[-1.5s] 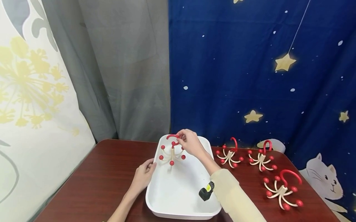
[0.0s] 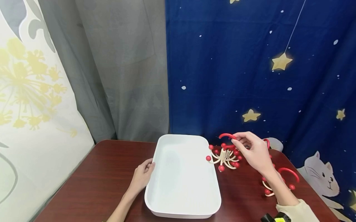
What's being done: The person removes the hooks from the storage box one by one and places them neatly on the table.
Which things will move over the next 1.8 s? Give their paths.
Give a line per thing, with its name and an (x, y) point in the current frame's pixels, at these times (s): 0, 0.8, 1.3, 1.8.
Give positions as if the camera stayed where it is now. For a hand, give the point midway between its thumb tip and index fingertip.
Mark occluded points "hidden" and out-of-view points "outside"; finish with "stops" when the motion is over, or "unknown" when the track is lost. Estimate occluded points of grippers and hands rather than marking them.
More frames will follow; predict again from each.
red and cream multi-prong hook hanger: (224, 154) (237, 170) (237, 179) (236, 181)
right hand: (231, 140) (244, 157) (242, 167) (244, 169)

